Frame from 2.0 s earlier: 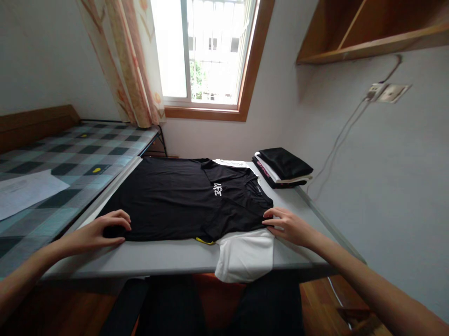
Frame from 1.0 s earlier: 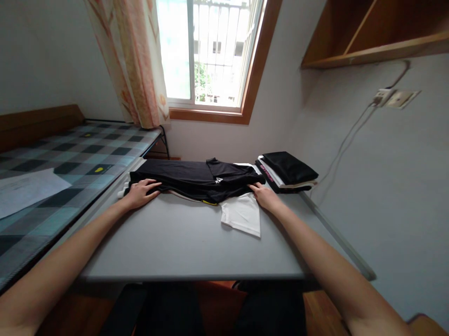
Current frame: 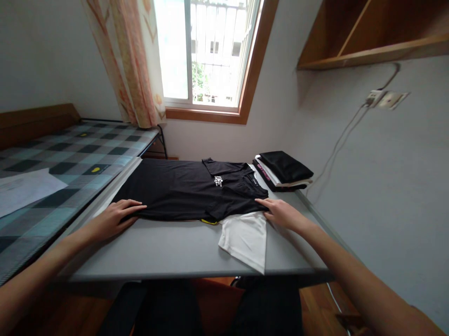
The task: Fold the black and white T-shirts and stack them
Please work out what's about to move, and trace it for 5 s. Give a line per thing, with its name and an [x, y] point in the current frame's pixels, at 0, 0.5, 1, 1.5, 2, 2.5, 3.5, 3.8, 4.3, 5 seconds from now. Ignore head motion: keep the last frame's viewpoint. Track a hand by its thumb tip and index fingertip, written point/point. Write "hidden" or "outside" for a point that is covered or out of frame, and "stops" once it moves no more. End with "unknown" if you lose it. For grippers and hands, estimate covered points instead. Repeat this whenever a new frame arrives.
black printed T-shirt: [192, 189] [192, 189] [190, 180] stops
white T-shirt: [243, 237] [206, 210] stops
left hand: [136, 216]/[147, 208] [110, 209]/[114, 205] [126, 176]/[124, 182] [128, 177]/[126, 181] [123, 175]/[121, 177] [141, 178]/[140, 173] unknown
right hand: [266, 212]/[254, 201] [267, 203]/[261, 202] [254, 179]/[251, 179] [254, 182]/[254, 184] [255, 182]/[255, 182] [244, 180]/[244, 176] [224, 178]/[226, 179] [208, 176]/[210, 178] [218, 176]/[219, 177] [228, 188]/[232, 180]

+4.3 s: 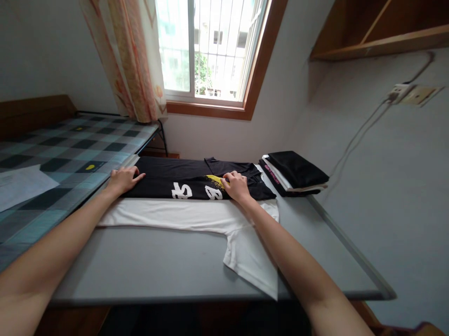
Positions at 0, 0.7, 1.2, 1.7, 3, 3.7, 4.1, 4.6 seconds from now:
left hand: [145, 175]/[139, 175] [175, 190]/[176, 181] stops
right hand: [222, 178]/[223, 178] [232, 192]/[236, 182] stops

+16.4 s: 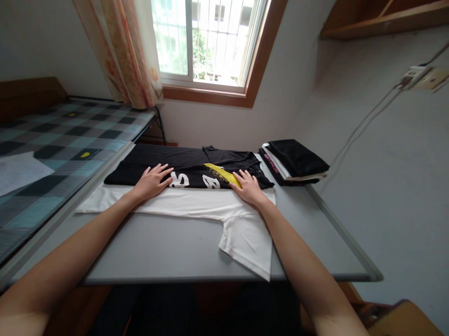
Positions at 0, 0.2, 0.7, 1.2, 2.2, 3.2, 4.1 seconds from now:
black printed T-shirt: [191, 167] [191, 167] [191, 167] [191, 167] [191, 167] [191, 167] [188, 179]
white T-shirt: [205, 203] [205, 203] [205, 203] [205, 203] [205, 203] [205, 203] [199, 228]
left hand: [172, 178]/[173, 169] [172, 178]/[173, 169] [172, 178]/[173, 169] [172, 178]/[173, 169] [172, 178]/[170, 162] [171, 178]/[171, 168] [160, 184]/[162, 175]

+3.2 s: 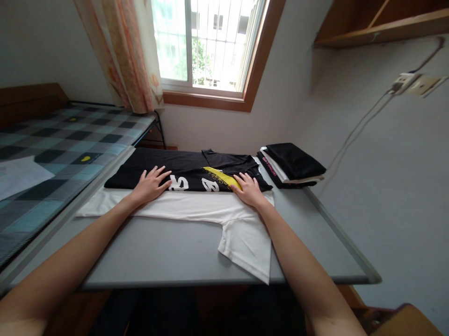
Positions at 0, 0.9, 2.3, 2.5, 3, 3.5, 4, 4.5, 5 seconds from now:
black printed T-shirt: [190, 171] [188, 182] [196, 185] [193, 183] [192, 191] stops
white T-shirt: [203, 206] [199, 231] [195, 230] stops
left hand: [171, 181]/[171, 172] [160, 187]/[162, 178] [153, 148]/[154, 148] [144, 152]/[145, 152] [112, 185]/[120, 184] [109, 189]/[116, 187] [101, 196]/[111, 195] [96, 199]/[107, 200] [132, 199]/[141, 196]
right hand: [231, 184]/[233, 176] [237, 189]/[239, 185] [246, 166]/[245, 164] [250, 165]/[249, 164] [263, 182]/[259, 181] [226, 186]/[222, 182] [225, 188]/[214, 183] [257, 183]/[254, 179] [220, 192]/[214, 189]

